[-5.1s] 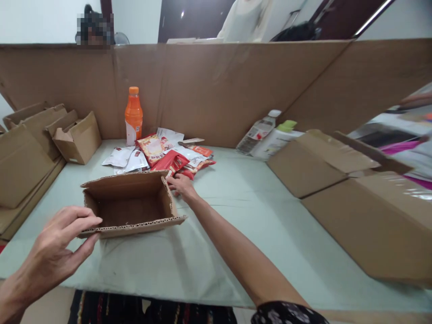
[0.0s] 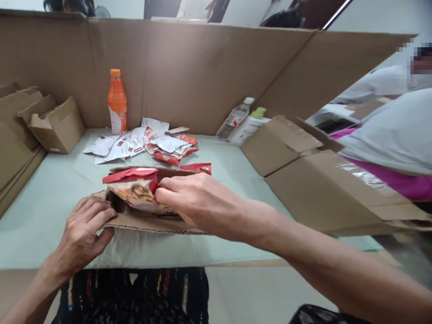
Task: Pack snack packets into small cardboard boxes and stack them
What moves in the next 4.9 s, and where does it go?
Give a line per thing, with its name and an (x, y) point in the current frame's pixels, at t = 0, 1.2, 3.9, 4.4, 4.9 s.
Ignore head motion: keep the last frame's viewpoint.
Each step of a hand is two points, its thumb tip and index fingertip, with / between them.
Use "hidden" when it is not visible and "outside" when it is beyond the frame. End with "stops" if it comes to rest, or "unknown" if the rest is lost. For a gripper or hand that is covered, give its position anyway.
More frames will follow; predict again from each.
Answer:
cardboard box with clear tape: (149, 216) (165, 205) (161, 226) (159, 225) (155, 205)
red and yellow snack bag: (137, 192) (156, 217) stops
white snack pouch: (170, 144) (164, 142) (140, 199) (138, 200) (151, 196)
left hand: (108, 218)/(117, 218) (118, 223)/(131, 217) (126, 252)/(154, 220) (127, 251)/(152, 221) (91, 226)/(82, 192)
right hand: (165, 197)/(159, 207) (179, 153)/(169, 147) (157, 204)/(155, 204) (152, 200)/(153, 204) (219, 230)/(203, 201)

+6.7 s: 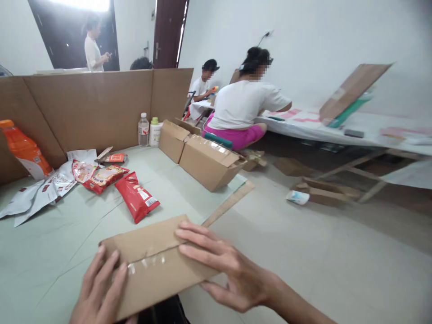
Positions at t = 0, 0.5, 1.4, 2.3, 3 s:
cardboard box with clear tape: (154, 265) (202, 200) (166, 155) stops
red snack packet: (137, 197) (137, 197) (140, 201) (99, 208) (95, 207)
left hand: (117, 298)/(125, 267) (172, 191)/(185, 179) (133, 189)/(127, 178) unknown
right hand: (203, 275)/(179, 250) (222, 213)/(217, 191) (153, 203)/(153, 189) (107, 210)/(108, 202) (101, 207)/(105, 205)

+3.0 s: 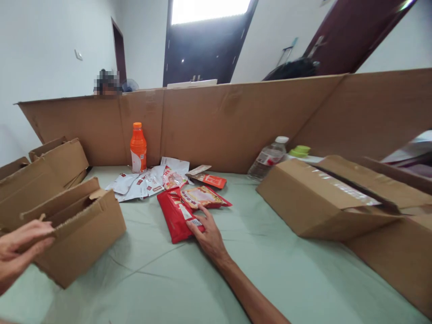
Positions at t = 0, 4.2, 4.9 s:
small taped cardboard box: (80, 234) (135, 292) (136, 284)
white packet with brown squares: (135, 189) hidden (144, 259)
left hand: (45, 240)/(53, 233) (105, 308)/(135, 288) outside/(130, 299)

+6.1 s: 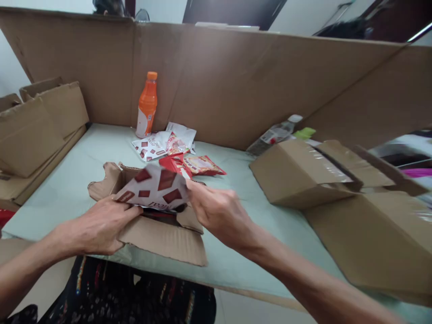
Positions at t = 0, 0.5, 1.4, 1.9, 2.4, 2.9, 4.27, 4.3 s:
small taped cardboard box: (155, 221) (157, 219) (165, 201) (171, 193) (170, 192) (319, 240) (389, 235) (389, 235)
red snack packet: (175, 166) (175, 166) (175, 166) (175, 166) (175, 166) (175, 166) (162, 169) (159, 168)
white packet with brown squares: (154, 187) (142, 193) (156, 195) hidden hidden hidden hidden hidden
left hand: (121, 235)/(140, 222) (122, 236)/(136, 223) (120, 207)/(115, 172) (131, 189)/(133, 172) (113, 202)/(131, 185) (193, 224)/(221, 222) (170, 194)/(173, 188) (167, 194)/(169, 188)
right hand: (195, 190)/(177, 192) (166, 201)/(159, 197) (177, 182)/(170, 184) (192, 210)/(181, 189) (177, 232)/(170, 197) (301, 295)/(288, 251) (213, 184)/(214, 167) (210, 180)/(210, 164)

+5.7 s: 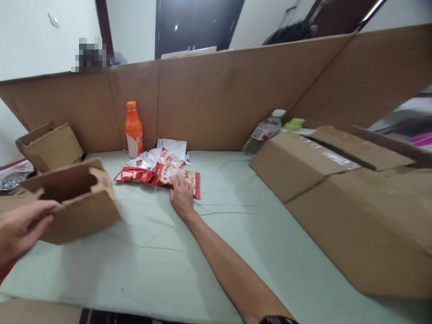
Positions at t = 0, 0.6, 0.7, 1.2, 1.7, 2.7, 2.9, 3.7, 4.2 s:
cardboard box with torn flaps: (73, 202) (161, 232) (161, 231) (165, 255) (164, 251) (172, 240) (172, 238) (169, 243) (168, 231)
red and yellow snack bag: (178, 179) (254, 158) (333, 120) (170, 227) (180, 224) (167, 247) stops
pink and white snack packet: (171, 159) (171, 159) (171, 159) (171, 159) (171, 159) (171, 159) (170, 161) (170, 167) (210, 159)
left hand: (49, 213)/(58, 206) (129, 254)/(135, 263) (126, 252)/(129, 264) (124, 260)/(126, 266) (128, 243)/(138, 217) (123, 259)/(143, 258) (135, 265)/(147, 257) (125, 260)/(147, 251) (127, 253)/(136, 258)
right hand: (172, 190)/(170, 178) (249, 165)/(245, 158) (278, 159)/(278, 150) (182, 216)/(171, 224) (189, 214)/(180, 225) (176, 161)/(171, 163) unknown

